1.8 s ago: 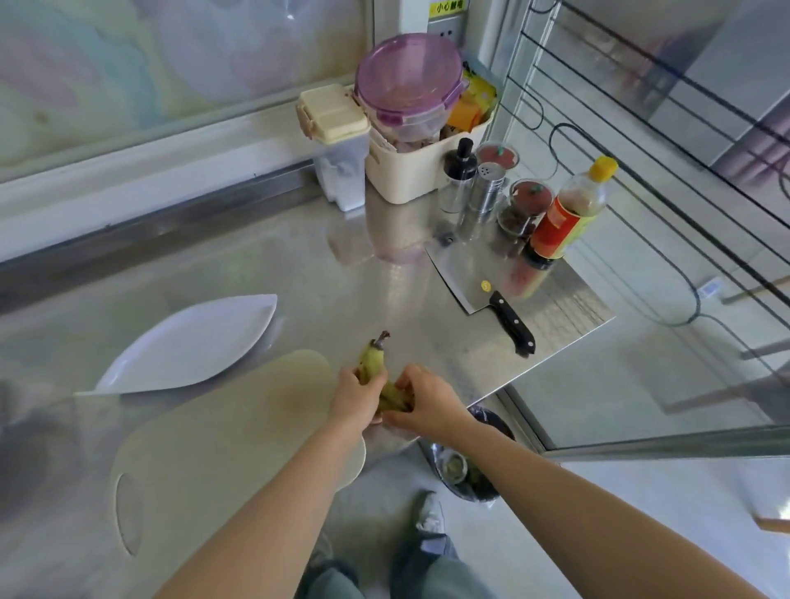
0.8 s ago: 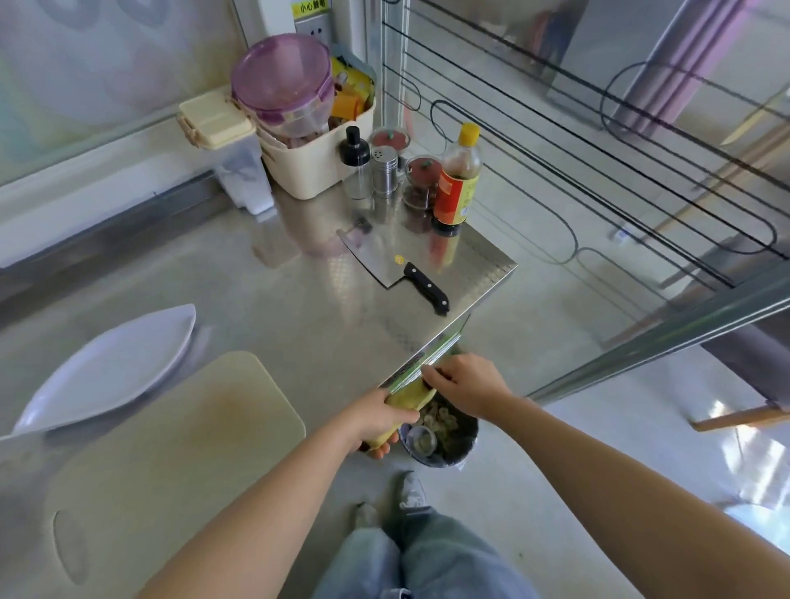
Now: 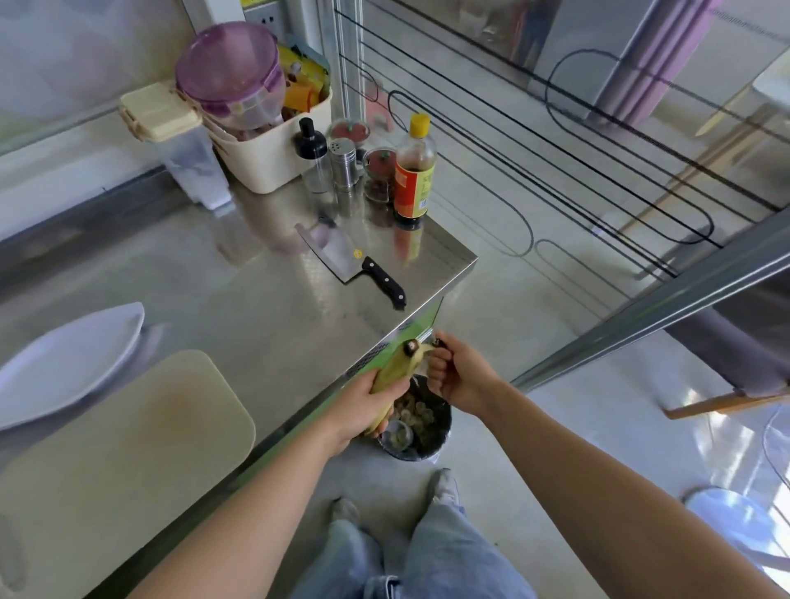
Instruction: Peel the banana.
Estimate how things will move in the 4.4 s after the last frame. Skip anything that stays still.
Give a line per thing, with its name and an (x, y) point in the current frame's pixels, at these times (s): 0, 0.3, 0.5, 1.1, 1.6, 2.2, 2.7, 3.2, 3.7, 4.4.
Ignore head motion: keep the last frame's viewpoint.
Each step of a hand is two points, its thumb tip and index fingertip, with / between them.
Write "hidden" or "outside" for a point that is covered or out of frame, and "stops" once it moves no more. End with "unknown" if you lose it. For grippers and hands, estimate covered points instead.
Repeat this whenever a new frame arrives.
banana: (391, 377) (405, 380) (399, 377) (311, 365) (263, 360) (259, 349) (253, 345) (232, 335) (231, 332) (198, 326)
left hand: (410, 378)/(402, 387) (422, 375)/(421, 375) (417, 375)/(408, 377) (330, 368)/(316, 375) (286, 363)/(270, 369) (283, 356)/(276, 359) (264, 331)/(280, 332) (258, 336)/(244, 342) (256, 334)/(242, 340) (196, 306)/(218, 303)
right hand: (436, 333)/(451, 358) (443, 346)/(453, 366) (446, 325)/(444, 355) (345, 339)/(349, 347) (302, 340)/(307, 344) (297, 317)/(302, 324) (313, 314)/(316, 323) (253, 307)/(259, 315) (259, 310)/(263, 319) (306, 344)/(305, 351)

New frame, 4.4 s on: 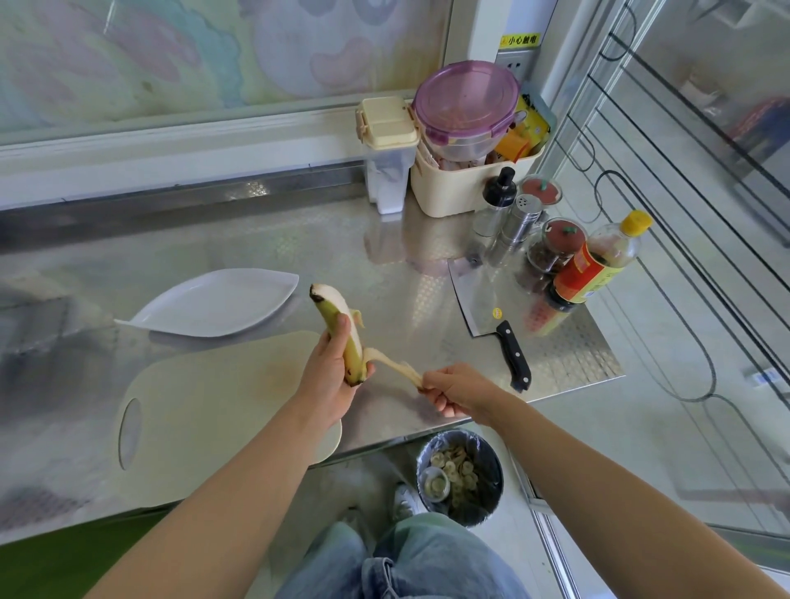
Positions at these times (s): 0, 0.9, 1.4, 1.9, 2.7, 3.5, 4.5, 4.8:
banana: (346, 333) (368, 317) (351, 315) (389, 335) (362, 320) (343, 298) (365, 315) (381, 320)
banana peel: (385, 362) (383, 375) (378, 361) (379, 384) (379, 370) (371, 341) (383, 353) (391, 362)
left hand: (351, 314)/(365, 315) (368, 317)/(377, 327) (341, 308)/(357, 303) (404, 348)/(395, 344) (377, 322)/(378, 319) (356, 294)/(362, 287) (389, 323)/(376, 316) (390, 341)/(395, 311)
right hand: (421, 387)/(419, 395) (383, 315)/(380, 315) (395, 354)/(398, 355) (382, 296)/(394, 303) (419, 315)/(414, 327) (357, 365)/(363, 340) (374, 294)/(367, 294) (375, 286)/(377, 304)

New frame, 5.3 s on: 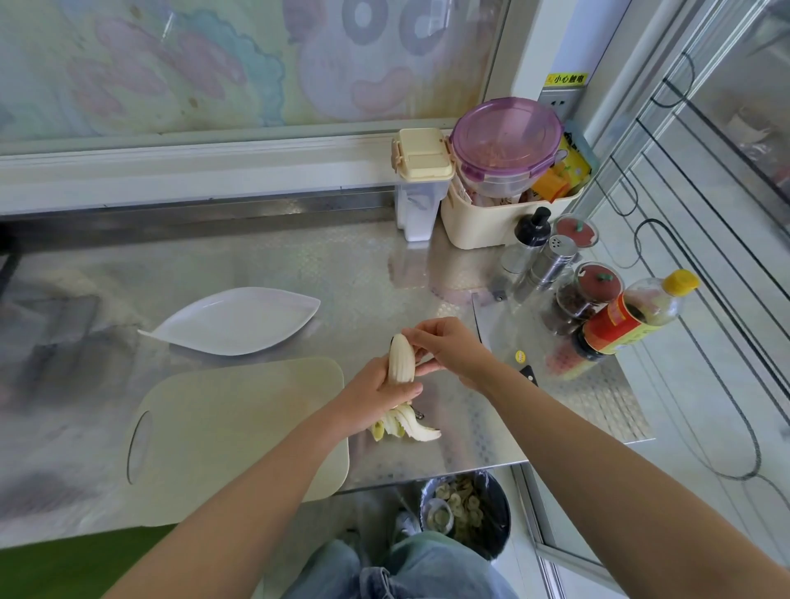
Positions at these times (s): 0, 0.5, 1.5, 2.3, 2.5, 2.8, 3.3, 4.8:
banana: (401, 366) (392, 351) (383, 347) (371, 343) (372, 346) (369, 343) (376, 339) (392, 387)
banana peel: (401, 421) (383, 413) (392, 406) (397, 390) (400, 388) (401, 382) (413, 385) (450, 374)
left hand: (421, 386)/(428, 347) (405, 357)/(401, 351) (384, 334)/(384, 335) (367, 337)/(368, 338) (368, 338)/(368, 342) (368, 339)/(363, 339) (379, 334)/(368, 332) (384, 367)/(383, 366)
right hand: (402, 331)/(402, 350) (416, 327)/(401, 340) (392, 321)/(397, 338) (395, 360)/(401, 363) (420, 355)/(417, 355) (412, 339)/(410, 359) (406, 368)/(412, 345) (512, 392)/(529, 372)

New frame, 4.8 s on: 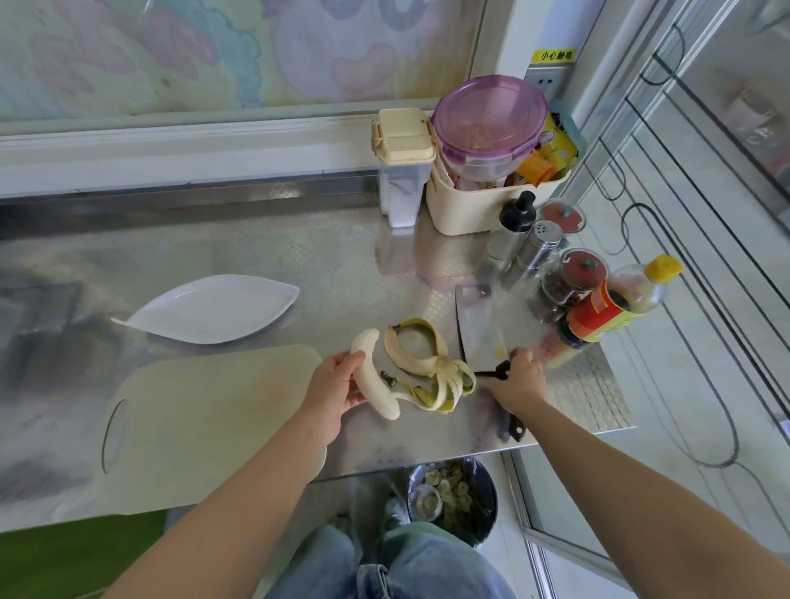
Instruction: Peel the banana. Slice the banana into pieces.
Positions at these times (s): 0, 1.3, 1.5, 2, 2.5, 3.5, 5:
banana: (370, 375) (255, 378) (249, 372) (308, 365) (328, 373) (307, 371) (299, 339)
cleaver with black handle: (490, 354) (314, 416) (300, 402) (295, 404) stops
left hand: (362, 355)/(362, 355) (257, 361)/(264, 363) (249, 355)/(260, 362) (311, 346)/(322, 356) (340, 354)/(341, 362) (317, 354)/(318, 361) (294, 328)/(305, 331)
right hand: (494, 381)/(512, 361) (312, 423)/(328, 408) (301, 415)/(319, 398) (329, 376)/(320, 351) (365, 370)/(365, 370) (383, 360)/(382, 360) (371, 340)/(368, 334)

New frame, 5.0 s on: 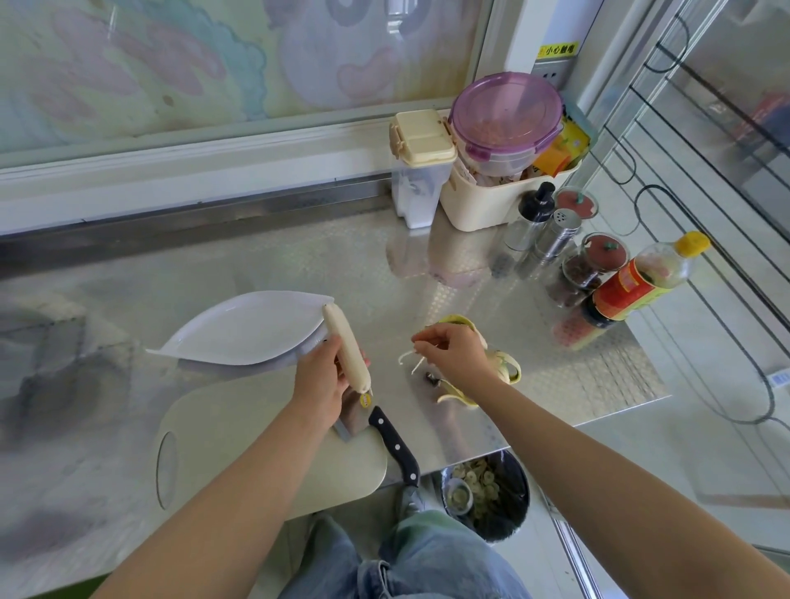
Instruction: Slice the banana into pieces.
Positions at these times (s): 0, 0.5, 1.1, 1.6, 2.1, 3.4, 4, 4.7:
banana: (349, 348) (352, 369) (267, 437) (275, 441) (286, 471) (294, 450) (318, 433) (316, 419)
cleaver with black handle: (363, 409) (363, 409) (348, 398) (313, 432) (302, 425) (340, 428) (352, 434) (352, 434)
left hand: (343, 339)/(354, 340) (355, 353)/(356, 353) (279, 424)/(268, 413) (290, 440)/(282, 411) (293, 435)/(292, 411) (301, 419)/(307, 403) (321, 404)/(324, 391) (322, 390)/(330, 378)
right hand: (420, 341)/(415, 336) (404, 358)/(405, 355) (367, 412)/(381, 408) (339, 442)/(345, 432) (331, 439)/(334, 442) (339, 415)/(360, 391) (341, 390)/(344, 395) (413, 367)/(416, 364)

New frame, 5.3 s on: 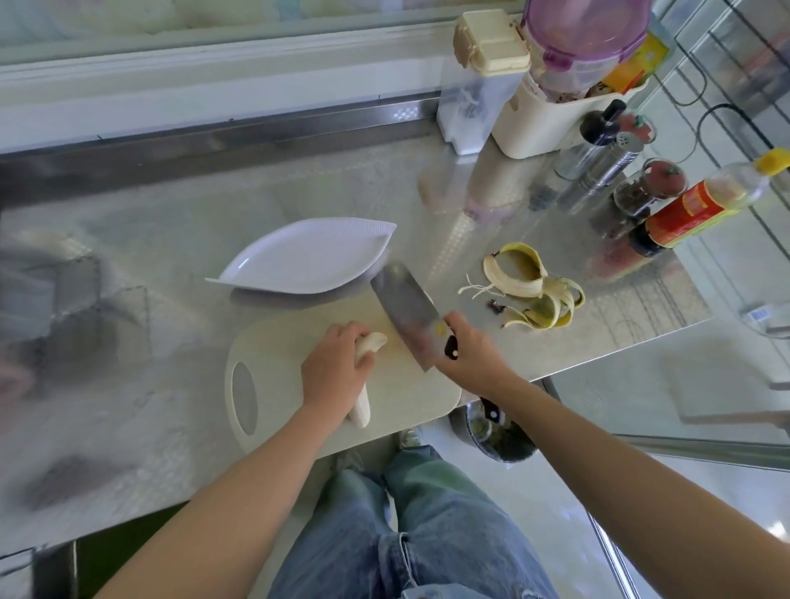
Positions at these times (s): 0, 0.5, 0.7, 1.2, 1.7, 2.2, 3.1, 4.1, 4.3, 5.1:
banana: (360, 378) (377, 390) stops
cleaver with black handle: (426, 329) (403, 332) (396, 336) (386, 337) (390, 333) (387, 331) (382, 330) stops
left hand: (369, 350)/(366, 334) (381, 351)/(365, 350) stops
right hand: (430, 353)/(439, 331) (424, 353)/(424, 345) (422, 351)/(419, 343) (414, 353)/(414, 348) (417, 350)/(415, 342) (415, 351)/(418, 349) (410, 350)/(412, 347) (407, 346)/(408, 342) (407, 349)/(405, 344) (409, 346)/(412, 343)

